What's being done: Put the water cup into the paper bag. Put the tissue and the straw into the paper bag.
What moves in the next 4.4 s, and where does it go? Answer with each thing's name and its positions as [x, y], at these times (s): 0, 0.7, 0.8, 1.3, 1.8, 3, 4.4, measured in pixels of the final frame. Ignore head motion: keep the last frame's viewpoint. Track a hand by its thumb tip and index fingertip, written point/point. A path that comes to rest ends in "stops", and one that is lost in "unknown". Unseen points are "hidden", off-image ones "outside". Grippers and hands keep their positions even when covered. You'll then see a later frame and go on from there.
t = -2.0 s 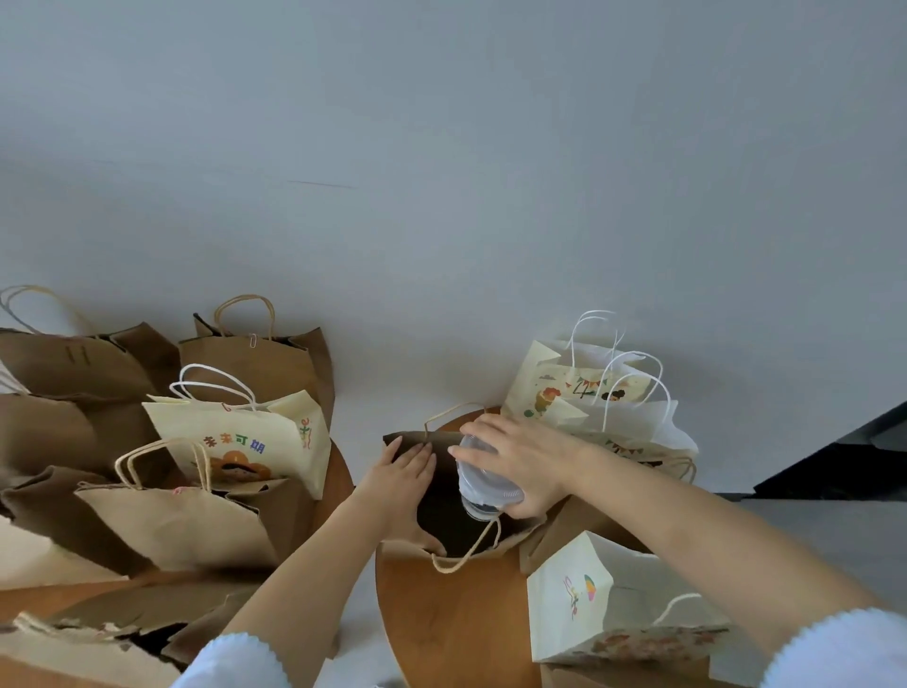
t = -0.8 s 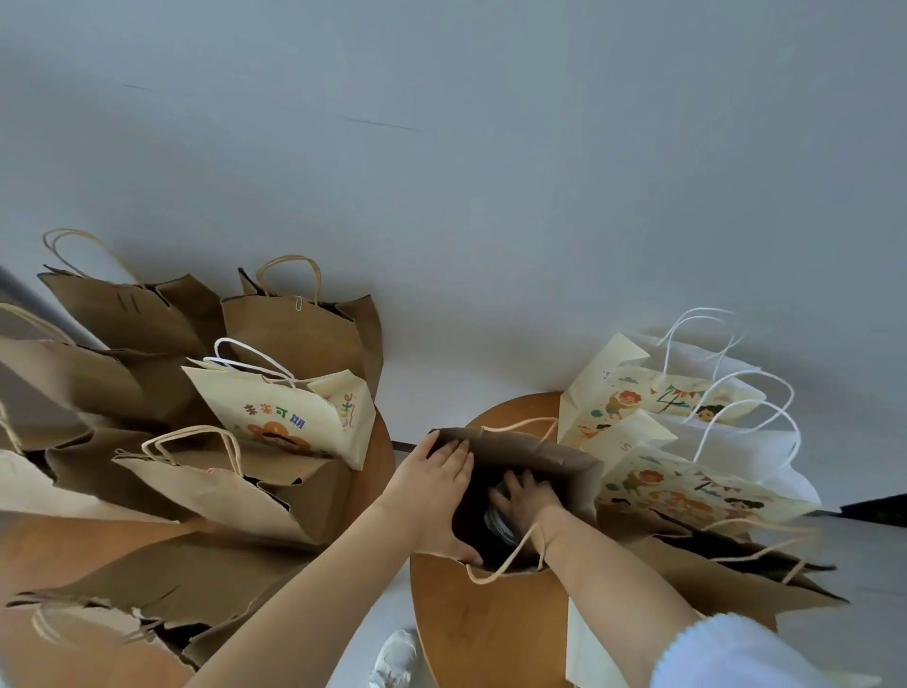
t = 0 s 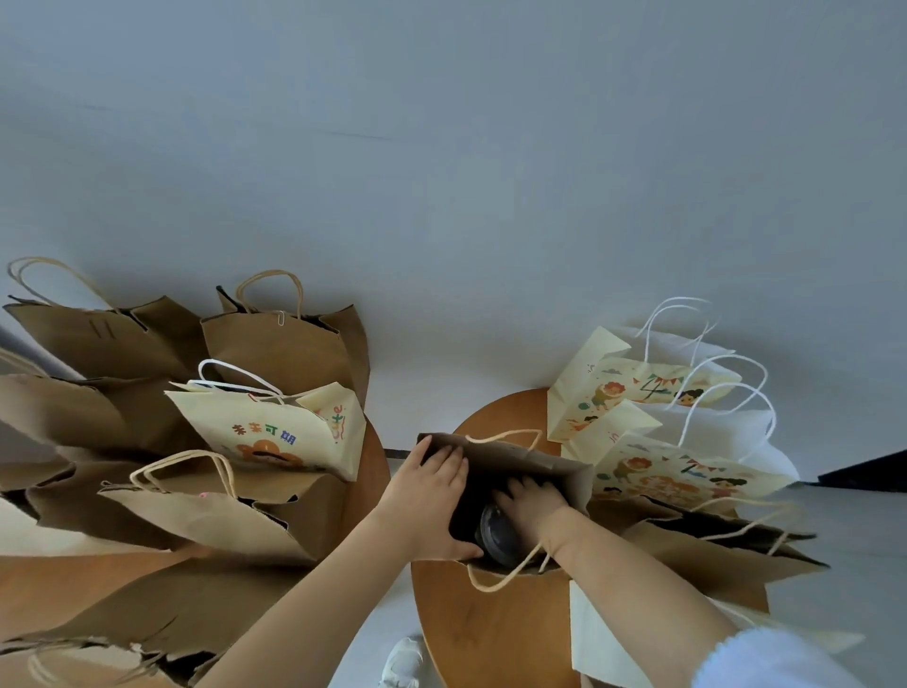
clear lidded water cup: [499, 533] [519, 570] [519, 570] hidden hidden hidden hidden
brown paper bag: [502, 505] [493, 545] stops
left hand: [486, 536]/[475, 450] [447, 495]/[429, 457] [415, 507]/[390, 469] outside unknown
right hand: [510, 532]/[492, 484] [512, 481]/[518, 453] [481, 494]/[484, 451] outside unknown

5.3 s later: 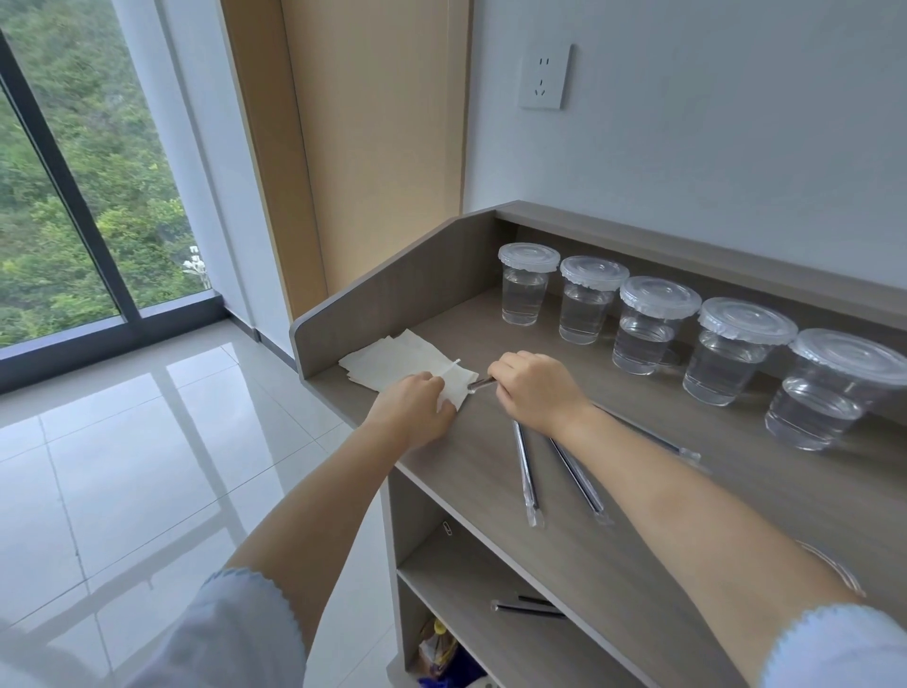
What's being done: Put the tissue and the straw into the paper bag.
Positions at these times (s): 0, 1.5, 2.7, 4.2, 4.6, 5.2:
white tissue: [422, 369] [574, 361] outside hidden hidden hidden
wrapped black straw: [485, 383] [584, 316] outside hidden hidden hidden
left hand: [442, 394]/[429, 400] [574, 328]/[579, 317] outside unknown
right hand: [507, 384]/[506, 394] [583, 310]/[592, 302] unknown

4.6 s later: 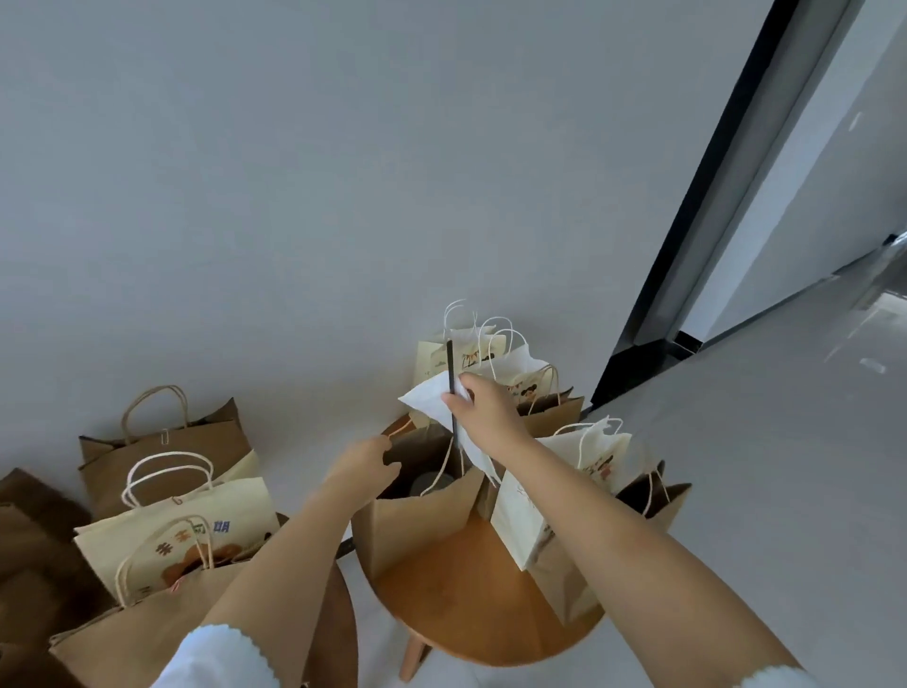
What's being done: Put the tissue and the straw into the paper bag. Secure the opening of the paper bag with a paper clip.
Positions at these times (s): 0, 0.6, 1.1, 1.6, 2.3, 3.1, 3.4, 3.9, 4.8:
brown paper bag: [417, 504] [437, 479] [429, 464] [431, 457] [447, 465] hidden hidden hidden hidden
white tissue: [449, 416] [443, 402] [422, 436] [437, 471] [437, 471] hidden hidden hidden hidden
wrapped black straw: [453, 394] [438, 390] [414, 433] hidden hidden hidden hidden hidden hidden
left hand: [395, 458]/[392, 447] [422, 474]/[393, 442] [426, 474]/[389, 433] [420, 460]/[381, 426] [353, 404]/[321, 389] unknown
right hand: [444, 390]/[451, 399] [431, 397]/[456, 395] [427, 435]/[421, 437] [429, 459]/[413, 439] [370, 379]/[360, 364] unknown

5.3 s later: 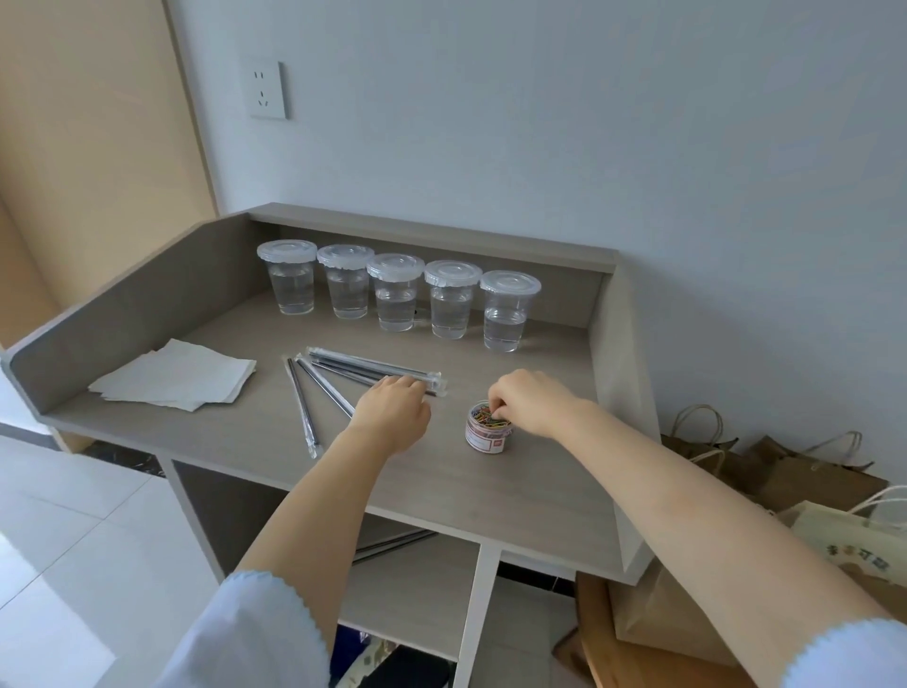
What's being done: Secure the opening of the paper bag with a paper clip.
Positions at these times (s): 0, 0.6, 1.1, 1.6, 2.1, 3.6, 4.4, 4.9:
left hand: [422, 393]/[417, 389] [429, 396]/[420, 392] [442, 404]/[436, 387] [442, 405]/[435, 392] [460, 394]/[456, 379] [497, 381]/[493, 382] [489, 395]/[495, 394] [459, 383]/[461, 382]
right hand: [495, 407]/[490, 407] [490, 395]/[498, 397] [513, 402]/[500, 400] [503, 393]/[500, 397] [503, 393]/[495, 390] [511, 391]/[508, 378] [511, 393]/[506, 390] [513, 399]/[503, 400]

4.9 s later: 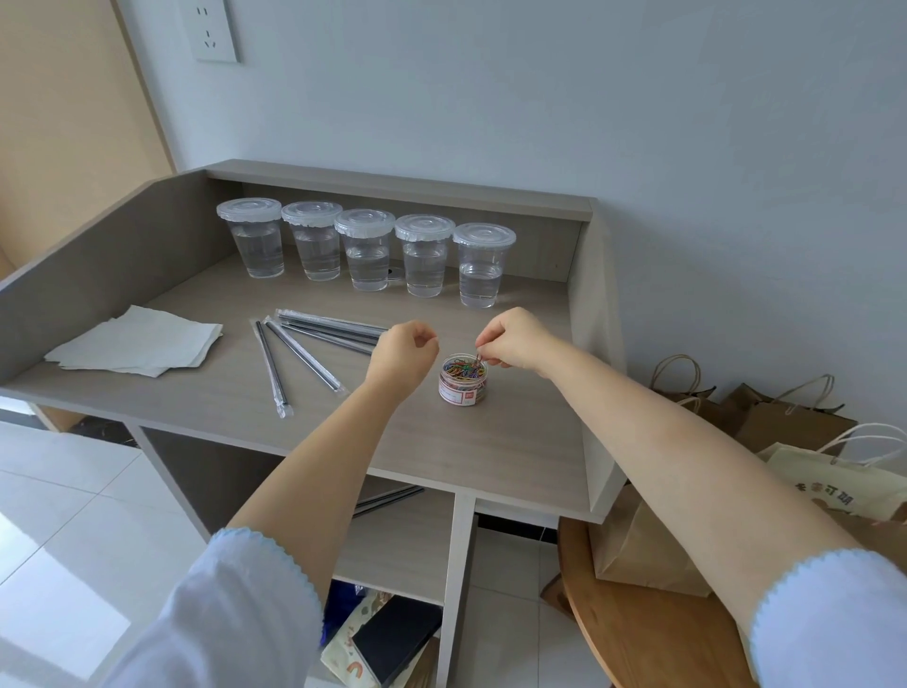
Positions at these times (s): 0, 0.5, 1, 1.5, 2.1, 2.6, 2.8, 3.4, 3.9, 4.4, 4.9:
yellow paper clip: hidden hidden hidden [456, 365] [553, 276] outside outside outside outside outside outside
left hand: [429, 338]/[432, 337] [412, 352]/[412, 348] [397, 357]/[396, 351] [395, 355]/[392, 349] [484, 301]/[470, 301] [840, 393]/[798, 376] outside outside outside outside outside
right hand: [484, 352]/[475, 353] [458, 371]/[454, 369] [464, 375]/[456, 374] [462, 364]/[452, 364] [558, 270]/[550, 271] outside outside outside outside outside outside

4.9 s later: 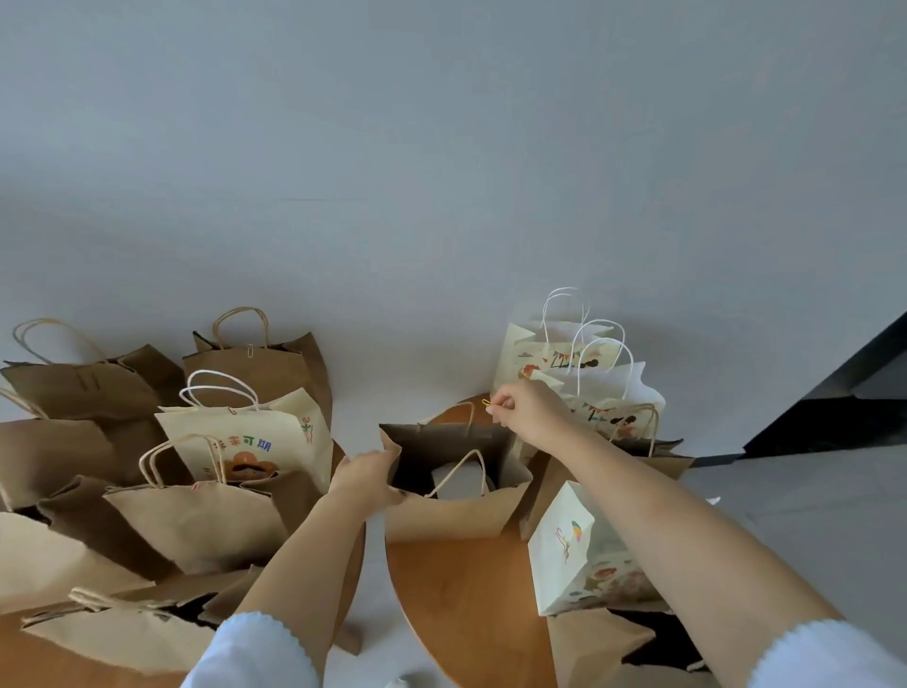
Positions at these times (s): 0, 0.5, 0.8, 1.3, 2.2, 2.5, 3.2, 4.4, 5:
yellow paper clip: [489, 404] [486, 411] [482, 425] [485, 456] [453, 456] [451, 456] hidden hidden hidden
left hand: [406, 485]/[398, 446] [417, 462]/[409, 464] [423, 464]/[427, 442] [438, 459]/[427, 469] [438, 456]/[423, 467] [438, 456]/[424, 469] [431, 454]/[419, 470] [413, 466]/[418, 463] [410, 431]/[414, 439]
right hand: [489, 403]/[490, 407] [489, 409]/[489, 409] [486, 421]/[486, 425] [487, 452]/[485, 453] [458, 442]/[452, 446] [459, 448]/[454, 455] [450, 457]/[447, 455] [515, 469]/[494, 451] [515, 447]/[508, 443]

